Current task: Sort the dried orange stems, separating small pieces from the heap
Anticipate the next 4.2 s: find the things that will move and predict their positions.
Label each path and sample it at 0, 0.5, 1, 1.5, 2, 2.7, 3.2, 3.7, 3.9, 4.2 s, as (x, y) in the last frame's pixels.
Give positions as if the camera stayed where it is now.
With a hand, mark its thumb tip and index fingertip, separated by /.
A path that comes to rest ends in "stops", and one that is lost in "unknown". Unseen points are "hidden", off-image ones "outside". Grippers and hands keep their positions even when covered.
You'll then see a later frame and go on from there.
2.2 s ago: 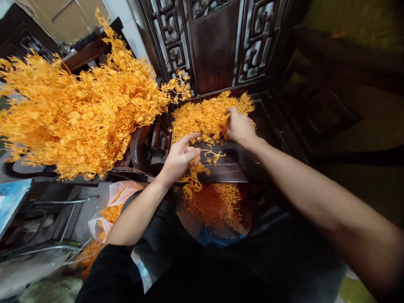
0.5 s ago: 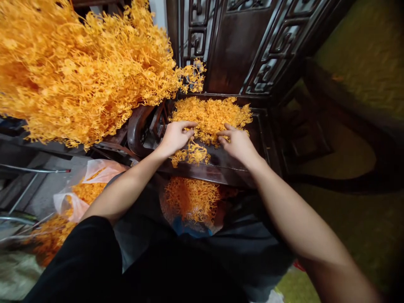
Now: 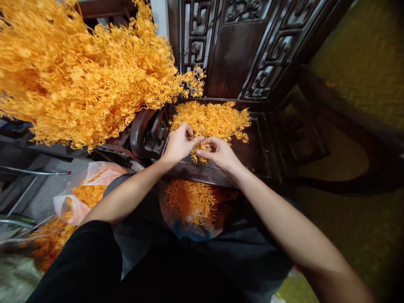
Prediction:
thin orange branching stem: (199, 150) (195, 147) (193, 144) (191, 139) (194, 137) (195, 134) (194, 131) (191, 135) (190, 137) (196, 136)
left hand: (202, 140)/(195, 137) (199, 143)/(198, 142) (193, 132)/(185, 133) (192, 130)/(185, 130) (198, 126)/(190, 128) (194, 120)/(189, 123) (198, 114)/(191, 119) (194, 118)/(187, 122) (192, 116)/(185, 121) (193, 120)/(187, 123)
right hand: (194, 153)/(201, 147) (198, 144)/(202, 146) (202, 143)/(208, 144) (223, 129)/(218, 133) (206, 126)/(204, 129) (203, 137)/(206, 136) (253, 101)/(244, 124) (222, 112)/(214, 122) (194, 140)/(200, 141) (204, 155)/(207, 154)

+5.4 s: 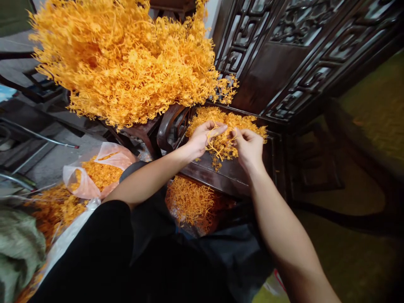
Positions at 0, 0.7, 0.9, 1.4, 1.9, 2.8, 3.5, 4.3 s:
thin orange branching stem: (216, 141) (202, 138) (206, 152) (216, 152) (217, 157) (260, 178) (264, 187) (268, 182)
left hand: (228, 126)/(221, 128) (223, 131)/(212, 129) (217, 151)/(210, 147) (203, 163)/(209, 162) (206, 169)/(213, 154) (201, 142)/(201, 143) (235, 139)/(234, 130) (215, 133)/(211, 138)
right hand: (231, 128)/(230, 135) (259, 136)/(263, 137) (232, 142)/(237, 140) (218, 153)/(217, 149) (230, 147)/(231, 146) (250, 145)/(251, 151) (254, 167)/(250, 170) (255, 167)/(252, 169)

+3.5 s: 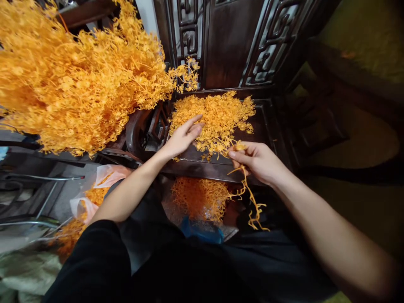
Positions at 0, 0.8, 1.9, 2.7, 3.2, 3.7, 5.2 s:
thin orange branching stem: (244, 171) (248, 163) (274, 158) (269, 160) (274, 160) (247, 165) (245, 170)
left hand: (203, 129)/(203, 119) (193, 126)/(191, 132) (214, 136)/(208, 133) (221, 140)/(221, 134) (192, 143)/(190, 140) (227, 152)/(219, 138) (217, 161)/(217, 152)
right hand: (225, 154)/(229, 156) (230, 151)/(231, 154) (254, 146)/(251, 144) (252, 149)/(250, 145) (258, 151)/(257, 148) (233, 153)/(233, 152) (222, 155)/(227, 160)

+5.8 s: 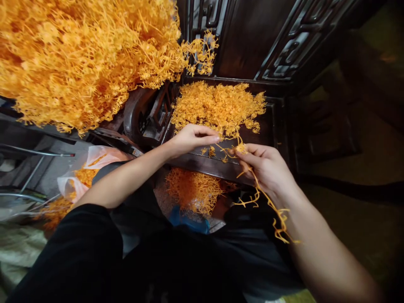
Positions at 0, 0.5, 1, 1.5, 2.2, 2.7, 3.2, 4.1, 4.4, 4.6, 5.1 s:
thin orange branching stem: (251, 171) (250, 176) (256, 175) (241, 150) (240, 172) (253, 149) (259, 152) (196, 192) (179, 195) (180, 194) (199, 187)
left hand: (220, 142)/(220, 143) (213, 146)/(215, 139) (193, 117)/(189, 120) (215, 136)/(206, 135) (186, 121)/(186, 118) (194, 126)/(200, 123) (203, 129)/(208, 121) (160, 154)/(165, 158) (173, 182)/(177, 180) (180, 182)/(182, 182) (185, 168)/(188, 170)
right hand: (229, 151)/(236, 159) (233, 150)/(237, 162) (234, 149)/(236, 156) (235, 145)/(240, 138) (232, 154)/(242, 166) (254, 151)/(261, 151) (252, 163)/(264, 161) (197, 191)/(198, 194) (184, 192)/(189, 196) (185, 190)/(191, 194) (201, 188)/(203, 191)

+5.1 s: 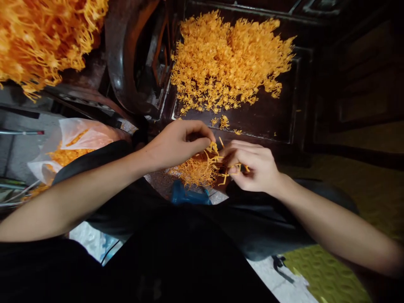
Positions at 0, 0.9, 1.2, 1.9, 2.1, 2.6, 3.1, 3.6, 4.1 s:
thin orange branching stem: (226, 167) (209, 192) hidden hidden hidden hidden hidden hidden hidden
small orange flower piece: hidden hidden hidden (242, 126) (235, 115) hidden hidden hidden hidden
left hand: (211, 143)/(216, 146) (201, 85)/(205, 79) (213, 101)/(220, 96) (236, 126)/(228, 122) (219, 108)/(224, 105) (185, 109)/(188, 101) (177, 117)/(182, 105) (204, 95)/(182, 79) (214, 70)/(195, 59)
right hand: (229, 168)/(234, 172) (201, 182)/(203, 185) (212, 173)/(202, 154) (237, 138)/(245, 109) (240, 124)/(236, 111) (223, 72)/(226, 74) (222, 74)/(222, 82) (236, 98)/(263, 85) (218, 94)/(247, 80)

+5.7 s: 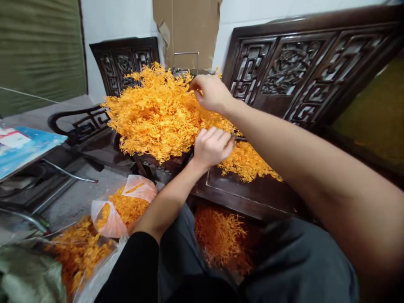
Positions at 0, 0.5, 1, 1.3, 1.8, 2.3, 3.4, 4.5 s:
bushy orange flowering sprig: (183, 87) (176, 81) (184, 30) (185, 45) (206, 68) (228, 40) (298, 32) hidden
left hand: (231, 138)/(227, 142) (194, 127)/(187, 112) (190, 127)/(184, 114) (192, 107)/(166, 73) (171, 105)/(156, 89) (175, 113)/(154, 80) (199, 100)/(194, 79) unknown
right hand: (190, 93)/(189, 92) (182, 92)/(188, 88) outside outside/(215, 2) (263, 24)/(262, 25) outside outside unknown

